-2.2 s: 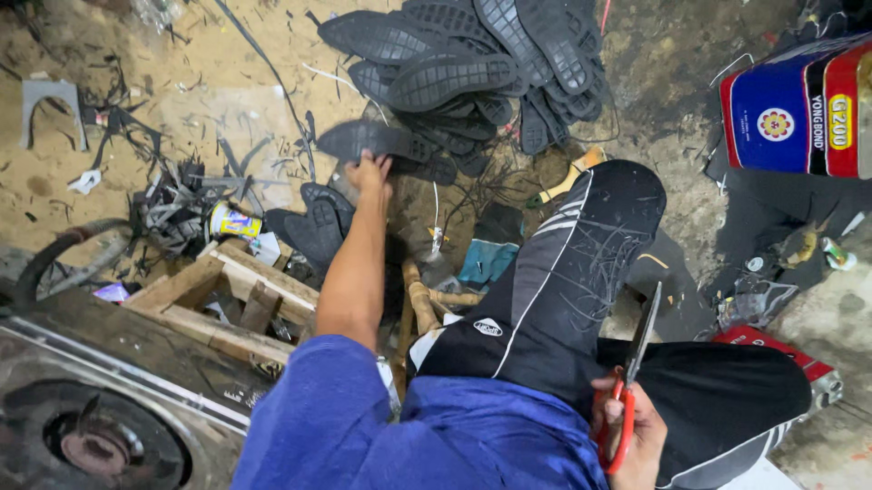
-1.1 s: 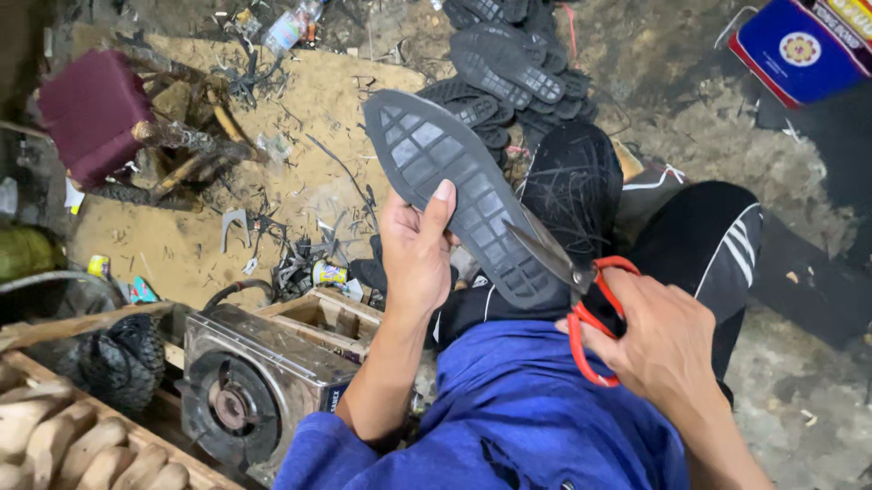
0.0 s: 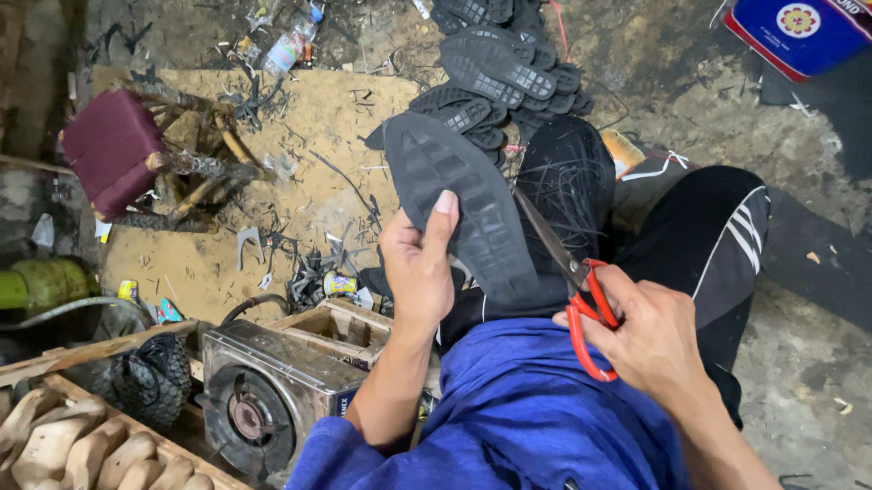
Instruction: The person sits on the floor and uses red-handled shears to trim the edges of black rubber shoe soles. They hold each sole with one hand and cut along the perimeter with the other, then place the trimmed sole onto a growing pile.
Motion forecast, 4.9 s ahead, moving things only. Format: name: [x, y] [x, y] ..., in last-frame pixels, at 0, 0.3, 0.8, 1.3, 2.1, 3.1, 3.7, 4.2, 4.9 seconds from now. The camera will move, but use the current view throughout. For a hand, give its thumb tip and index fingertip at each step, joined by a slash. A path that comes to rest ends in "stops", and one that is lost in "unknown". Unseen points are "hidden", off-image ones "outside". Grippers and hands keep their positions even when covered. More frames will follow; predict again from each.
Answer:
red-handled shears: [578, 275] [573, 266] [575, 269] [576, 272] [606, 263] [561, 274] [563, 288] stops
black rubber shoe sole: [461, 204] [478, 220] [477, 225] [482, 237] [469, 255] [464, 224] [461, 223] [459, 223] [468, 231]
left hand: [450, 198]/[454, 180] [476, 215]/[458, 171] [470, 208]/[462, 171] [482, 217]/[474, 180] [467, 208]/[485, 173] [435, 192]/[409, 164] [446, 198]/[426, 172] [450, 200]/[432, 172] [462, 208]/[439, 173]
right hand: [556, 320]/[590, 281] [551, 313]/[594, 262] [552, 318]/[590, 273] [553, 319]/[589, 276] [587, 299]/[601, 283] [536, 322]/[579, 267] [541, 335]/[574, 298] stops

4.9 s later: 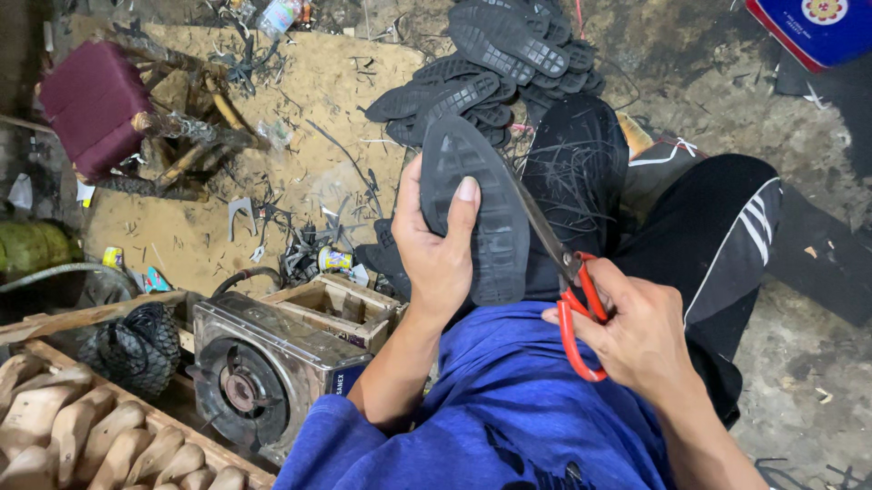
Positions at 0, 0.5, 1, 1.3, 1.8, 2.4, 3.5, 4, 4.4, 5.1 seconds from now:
red-handled shears: [571, 268] [598, 267] [597, 281] [591, 269] [589, 268] [597, 303] [597, 276] [588, 260] [587, 269] [592, 271]
black rubber shoe sole: [476, 208] [486, 226] [489, 215] [495, 249] [477, 259] [453, 275] [496, 181] [457, 166] stops
left hand: [471, 184]/[448, 146] [474, 171]/[486, 149] [491, 187]/[495, 148] [506, 235]/[517, 195] [489, 259]/[507, 223] [470, 280]/[472, 273] [510, 212]/[493, 162] [510, 215]/[463, 163] [507, 220]/[466, 160] [501, 226]/[465, 164]
right hand: [545, 315]/[577, 287] [577, 296]/[580, 285] [576, 327]/[587, 287] [567, 326]/[603, 282] [565, 328]/[612, 275] [599, 363]/[612, 301] [578, 311]/[589, 289] [556, 304]/[602, 258] [556, 319]/[597, 277] [561, 317]/[604, 285]

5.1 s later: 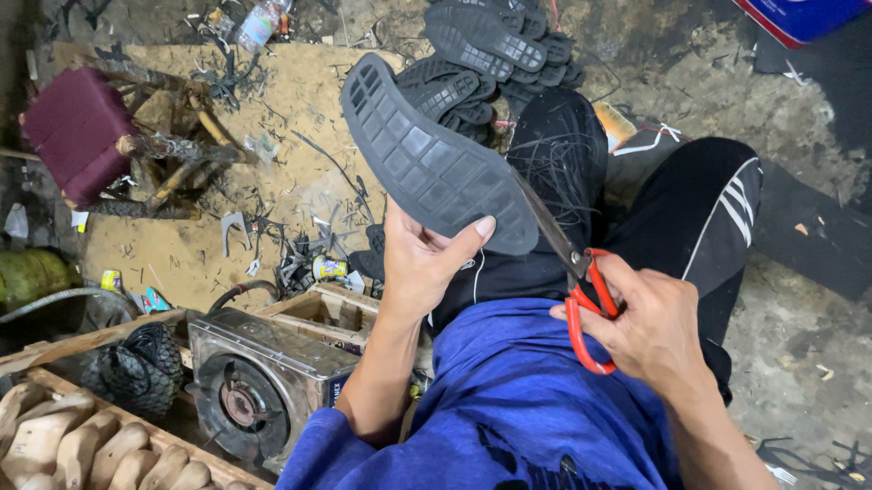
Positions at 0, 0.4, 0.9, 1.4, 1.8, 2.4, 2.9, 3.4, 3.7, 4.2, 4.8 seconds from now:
red-handled shears: [579, 265] [586, 268] [573, 277] [567, 272] [567, 275] [569, 282] [595, 259] [611, 263] [612, 270] [603, 272] [585, 255]
black rubber shoe sole: [433, 166] [432, 173] [430, 169] [419, 165] [420, 156] [442, 162] [432, 179] [491, 194] [505, 214] [485, 214] [488, 239]
left hand: [484, 227]/[444, 167] [421, 196]/[432, 122] [444, 191]/[395, 132] [458, 198]/[384, 142] [457, 195]/[394, 131] [455, 195]/[424, 139] [433, 180]/[465, 134] [501, 223]/[476, 166] [470, 182]/[464, 174] [475, 192]/[478, 166] [493, 216]/[494, 185]
right hand: [552, 313]/[592, 278] [564, 312]/[591, 292] [551, 330]/[594, 293] [539, 318]/[587, 277] [548, 323]/[585, 282] [556, 332]/[584, 306] [563, 301]/[576, 285] [558, 306]/[579, 278] [569, 316]/[580, 293] [574, 315]/[612, 298] [544, 309]/[603, 259]

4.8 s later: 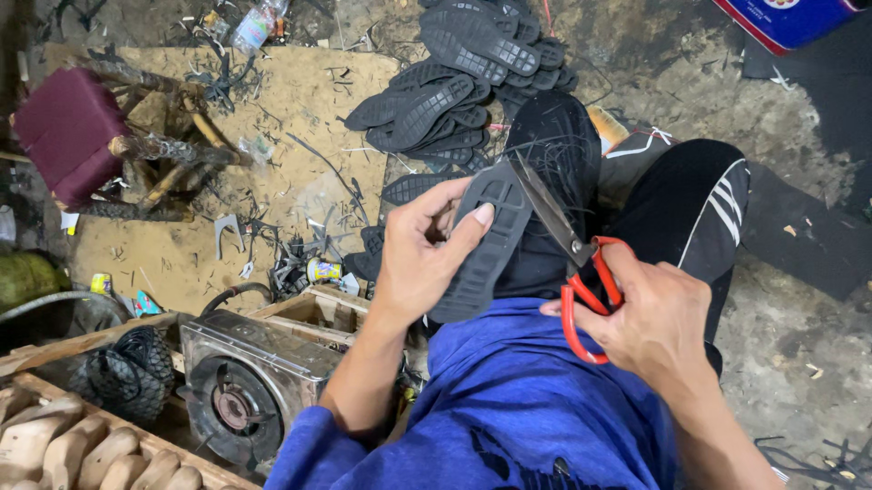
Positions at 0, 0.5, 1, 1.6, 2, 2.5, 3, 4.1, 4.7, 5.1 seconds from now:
red-handled shears: [579, 255] [589, 280] [590, 283] [614, 262] [591, 267] [561, 253] [567, 265] [570, 278] [580, 266] [664, 231]
black rubber shoe sole: [484, 238] [440, 252] [429, 266] [424, 221] [421, 163] [402, 184] [414, 154] [423, 155] [432, 173] [383, 264]
left hand: [488, 215]/[489, 184] [468, 230]/[482, 208] [464, 250]/[482, 228] [447, 169]/[442, 150] [472, 203]/[463, 155] [491, 217]/[418, 157] [479, 226]/[442, 144] [463, 208]/[432, 153] [468, 208]/[424, 153] [403, 284]/[362, 269]
right hand: [539, 309]/[597, 259] [565, 336]/[614, 289] [576, 344]/[603, 282] [606, 303]/[631, 287] [574, 306]/[579, 290] [522, 305]/[578, 251] [535, 325]/[581, 268] [550, 332]/[584, 294] [554, 296]/[575, 270] [655, 256]/[646, 256]

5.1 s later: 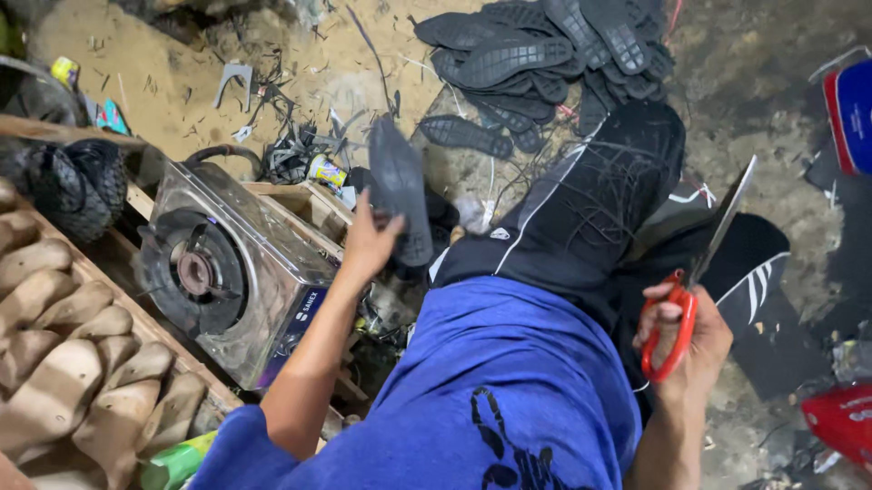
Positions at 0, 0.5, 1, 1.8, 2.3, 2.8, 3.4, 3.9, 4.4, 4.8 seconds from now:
red-handled shears: [685, 279] [715, 310] [671, 357] [583, 329] [624, 305] [631, 258] [617, 264] [599, 267] [601, 261] [599, 260]
black rubber shoe sole: [399, 188] [399, 167] stops
black rubber shoe sole: [465, 135] [465, 135] [465, 135] [481, 85] [629, 25] [735, 97] [713, 144] [747, 141] [710, 152] [715, 160]
left hand: [402, 216]/[366, 183] [468, 208]/[468, 192] [493, 156]/[496, 152] [482, 125]/[474, 122] [568, 115]/[568, 51] [565, 151]/[562, 77] [559, 177]/[561, 108] [560, 146]/[567, 96] [560, 153]/[555, 102] [560, 155]/[556, 102]
right hand: [668, 298]/[652, 294] [695, 326]/[674, 319] [652, 364]/[636, 361] [558, 339]/[558, 347] [575, 323]/[634, 308] [576, 301]/[660, 272] [560, 293]/[627, 291] [541, 311]/[598, 273] [546, 298]/[615, 273] [539, 295]/[611, 272]

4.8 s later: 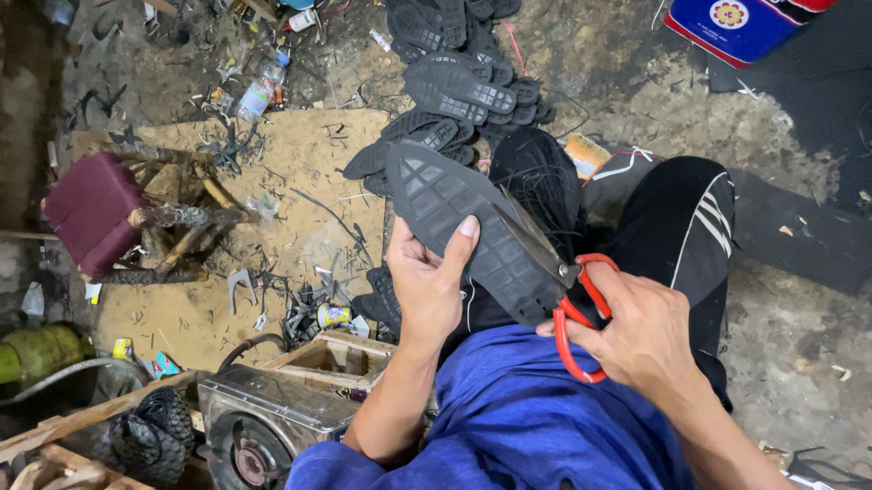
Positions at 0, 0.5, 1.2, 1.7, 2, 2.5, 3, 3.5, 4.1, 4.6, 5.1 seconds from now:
red-handled shears: [568, 276] [567, 280] [568, 276] [570, 277] [568, 274] [580, 280] [559, 253] [580, 240] [614, 251] [582, 290] [580, 272]
black rubber shoe sole: [471, 229] [474, 228] [481, 238] [484, 244] [491, 253] [482, 259] [480, 252] [484, 250] [483, 204] [459, 197] [458, 195]
left hand: [471, 224]/[445, 190] [471, 225]/[449, 193] [490, 239]/[472, 193] [486, 239]/[478, 196] [492, 238]/[485, 200] [488, 245]/[493, 205] [487, 227]/[489, 188] [502, 221]/[497, 210] [506, 216]/[493, 177] [505, 217]/[467, 170] [515, 229]/[443, 152]
right hand: [538, 334]/[586, 279] [541, 334]/[578, 281] [543, 336]/[573, 287] [550, 327]/[582, 299] [542, 329]/[577, 286] [566, 329]/[598, 307] [540, 291]/[566, 254] [567, 267]/[583, 249] [590, 273]/[610, 268] [558, 325]/[588, 290] [552, 320]/[590, 262]

